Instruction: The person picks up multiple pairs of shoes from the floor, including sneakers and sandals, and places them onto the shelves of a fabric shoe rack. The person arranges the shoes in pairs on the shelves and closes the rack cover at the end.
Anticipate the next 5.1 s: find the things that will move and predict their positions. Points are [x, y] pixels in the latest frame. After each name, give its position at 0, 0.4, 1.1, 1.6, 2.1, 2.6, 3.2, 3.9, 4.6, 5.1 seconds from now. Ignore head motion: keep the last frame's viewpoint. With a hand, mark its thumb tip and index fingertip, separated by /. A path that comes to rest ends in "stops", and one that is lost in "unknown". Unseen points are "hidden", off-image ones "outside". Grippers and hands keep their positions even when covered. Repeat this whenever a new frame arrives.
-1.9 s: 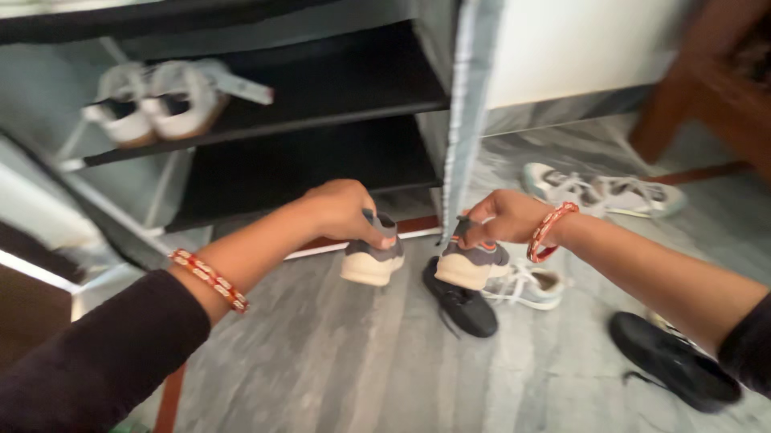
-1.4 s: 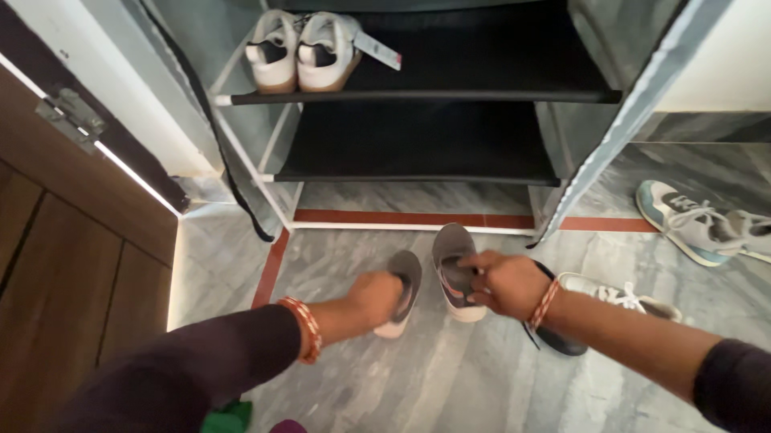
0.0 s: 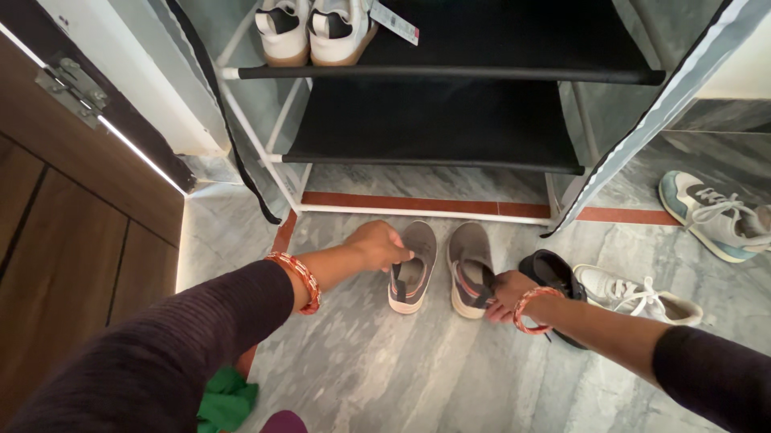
grey slip-on shoe with orange stripe: [412, 267] [409, 267] [409, 267] [419, 262] [480, 264] [483, 276] [482, 279] [461, 276] [455, 271] [475, 240]
grey slip-on shoe with orange stripe: [470, 269] [468, 219] [362, 201] [352, 221] [379, 241] [415, 264] [417, 268] [417, 272] [417, 270] [412, 257]
left hand: [412, 255]/[397, 260] [466, 284]/[430, 239] [332, 236]/[338, 209] [336, 243]/[335, 243] [363, 257]/[366, 268] [395, 279]/[400, 286] [426, 296]/[415, 250] [402, 311]/[402, 298] [409, 313]/[404, 294] [439, 262]/[412, 239]
right hand: [492, 284]/[486, 298] [479, 267]/[480, 260] [433, 264]/[451, 238] [434, 281]/[433, 289] [499, 277]/[494, 271] [505, 288]/[506, 271] [489, 318]/[502, 267] [475, 318]/[479, 304] [464, 305]/[469, 293] [465, 241]/[510, 240]

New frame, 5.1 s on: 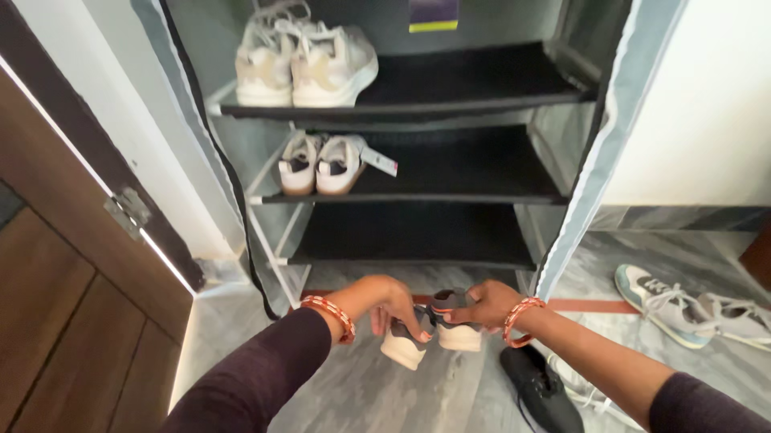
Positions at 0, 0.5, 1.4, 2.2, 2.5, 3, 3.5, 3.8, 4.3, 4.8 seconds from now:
grey slip-on shoe with orange stripe: [455, 320] [478, 277] [499, 185] [492, 193] [486, 190] [475, 185] [485, 180] [476, 181] [472, 168] [463, 169]
grey slip-on shoe with orange stripe: [406, 337] [409, 289] [403, 196] [421, 192] [421, 191] [418, 187] [421, 188] [418, 183] [403, 157] [409, 165]
left hand: [427, 340]/[406, 322] [422, 281]/[400, 248] [417, 187]/[407, 166] [426, 204]/[417, 185] [433, 217]/[416, 195] [449, 225]/[411, 214] [435, 249]/[400, 220] [432, 223]/[406, 207] [404, 149]/[387, 150] [416, 187]/[394, 155]
right hand: [447, 320]/[483, 319] [473, 268]/[519, 265] [519, 169]/[550, 181] [497, 193]/[523, 189] [488, 190]/[505, 167] [475, 226]/[513, 157] [473, 202]/[509, 146] [466, 219]/[493, 180] [457, 191]/[495, 159] [447, 189]/[486, 158]

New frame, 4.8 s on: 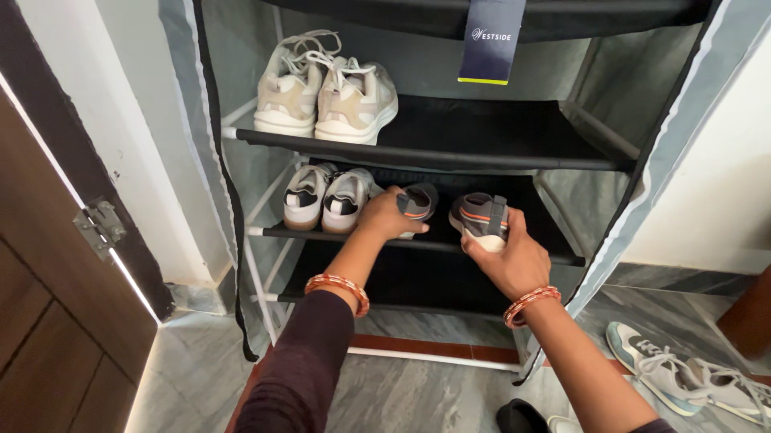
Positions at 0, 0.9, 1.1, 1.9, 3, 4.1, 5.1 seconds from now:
grey slip-on shoe with orange stripe: [479, 220] [479, 219] [477, 218] [478, 218] [480, 217] [451, 192] [434, 211]
grey slip-on shoe with orange stripe: [417, 207] [418, 209] [418, 209] [418, 209] [394, 208] stops
left hand: [423, 230]/[400, 195] [384, 191]/[384, 170] [388, 182]/[396, 162] [308, 171]/[285, 171] [395, 220]/[380, 195] [405, 229]/[373, 177] [399, 233]/[379, 194]
right hand: [464, 240]/[503, 212] [464, 241]/[502, 212] [464, 241]/[500, 212] [468, 238]/[504, 212] [472, 232]/[508, 212] [436, 216]/[462, 189] [434, 218]/[449, 206]

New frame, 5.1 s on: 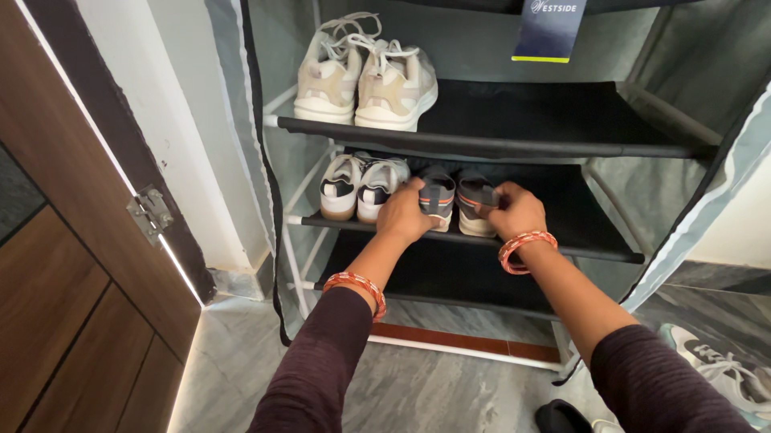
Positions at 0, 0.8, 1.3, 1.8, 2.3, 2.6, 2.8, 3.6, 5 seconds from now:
left hand: [441, 225]/[422, 184] [446, 224]/[421, 187] [446, 227]/[423, 188] [447, 224]/[424, 182] [488, 218]/[480, 183] [554, 253]/[561, 222] [640, 312]/[658, 290] [717, 432]/[743, 432] outside
right hand: [479, 210]/[494, 198] [478, 217]/[492, 199] [477, 217]/[493, 197] [478, 217]/[498, 185] [583, 264]/[593, 224] [644, 313]/[649, 273] [701, 353]/[697, 310] outside outside

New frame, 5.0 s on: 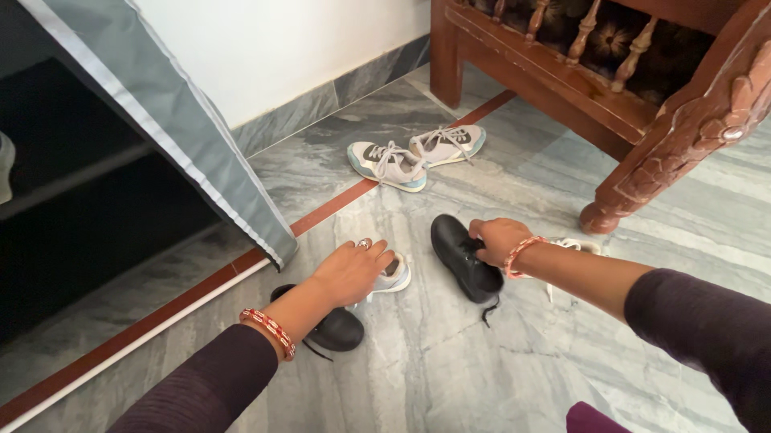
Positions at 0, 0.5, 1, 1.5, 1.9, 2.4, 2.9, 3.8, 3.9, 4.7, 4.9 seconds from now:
white and grey lace-up sneaker: [385, 273] [385, 273] [385, 273] [385, 273] [385, 273] [385, 273] [385, 273] [390, 295] [391, 294] [332, 290] [332, 290]
white and grey lace-up sneaker: [576, 250] [576, 250] [576, 250] [576, 250] [534, 257] [513, 254] [440, 199] [424, 227] stops
left hand: [367, 277]/[387, 256] [348, 283]/[364, 260] [348, 283]/[364, 262] [375, 272]/[392, 252] [379, 267]/[396, 249] [371, 271]/[390, 247] [367, 273]/[385, 249] [328, 305]/[337, 289] [327, 302]/[336, 288] [329, 302]/[339, 283] [331, 301]/[341, 282]
right hand: [483, 255]/[476, 236] [433, 269]/[393, 249] [446, 268]/[423, 255] [547, 257]/[549, 228] [536, 242]/[531, 221] [513, 245]/[527, 233] [448, 188]/[461, 169] [401, 310]/[394, 266] [397, 312]/[396, 272] [400, 267]/[376, 262] [424, 241]/[406, 217]

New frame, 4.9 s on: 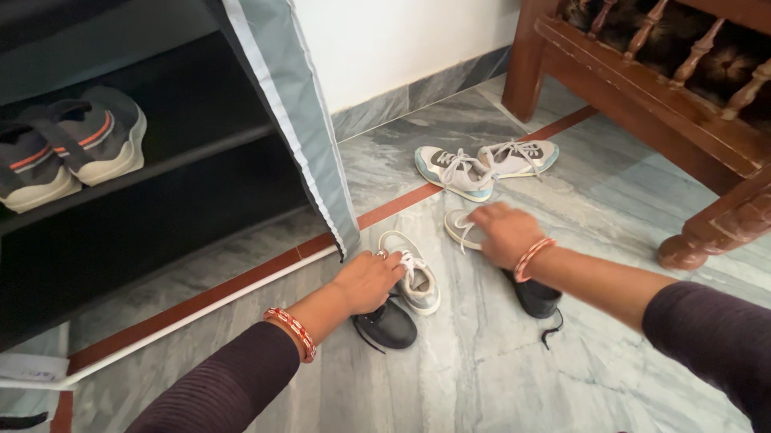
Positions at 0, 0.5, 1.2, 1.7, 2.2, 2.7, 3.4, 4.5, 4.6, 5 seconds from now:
white and grey lace-up sneaker: [410, 272] [410, 272] [410, 272] [410, 272] [410, 272] [421, 282] [421, 289] [193, 401] stops
white and grey lace-up sneaker: [479, 231] [475, 230] [457, 195] [395, 204] [365, 245] [358, 252] [381, 255] [184, 326] [182, 332] [245, 315]
left hand: [384, 292]/[396, 274] [386, 291]/[397, 271] [452, 258]/[418, 233] [423, 241]/[405, 231] [372, 279]/[366, 264] [362, 278]/[359, 281] [383, 270]/[386, 297] [194, 333]/[220, 358] [194, 337]/[217, 362] [251, 331]/[254, 363]
right hand: [485, 245]/[469, 219] [513, 246]/[507, 234] [491, 240]/[504, 231] [439, 264]/[445, 243] [425, 284]/[439, 252] [451, 283]/[457, 287] [448, 311]/[445, 296] [279, 369]/[279, 349] [272, 337]/[273, 324] [255, 318]/[266, 317]

